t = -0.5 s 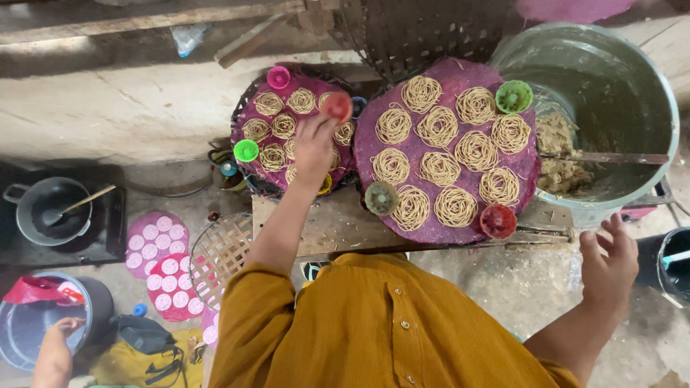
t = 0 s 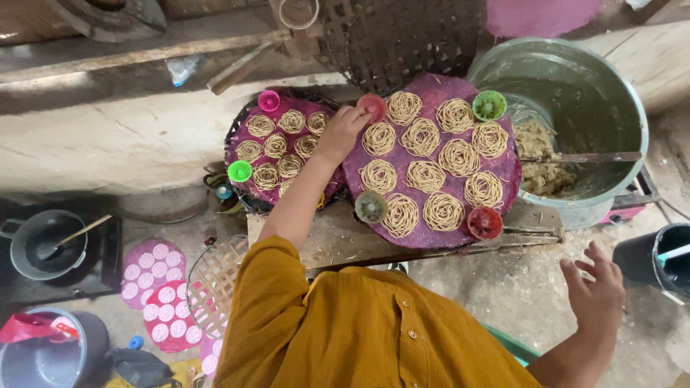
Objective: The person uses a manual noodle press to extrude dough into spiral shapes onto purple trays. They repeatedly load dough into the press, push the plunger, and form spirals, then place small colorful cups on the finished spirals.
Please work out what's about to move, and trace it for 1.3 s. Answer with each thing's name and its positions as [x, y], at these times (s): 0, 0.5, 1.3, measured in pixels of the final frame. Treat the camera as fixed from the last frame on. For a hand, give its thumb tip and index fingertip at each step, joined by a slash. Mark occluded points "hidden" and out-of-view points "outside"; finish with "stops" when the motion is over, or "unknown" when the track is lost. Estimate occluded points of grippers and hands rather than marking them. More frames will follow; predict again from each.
light red plastic cup: [371, 108] [370, 109] [239, 78]
large purple tray with noodle spirals: [431, 164] [429, 162] [320, 123]
left hand: [359, 124]/[371, 111] [345, 160]/[349, 155] [233, 154]/[232, 138]
right hand: [566, 261]/[592, 242] [519, 222]/[506, 211] [427, 157]/[411, 147]

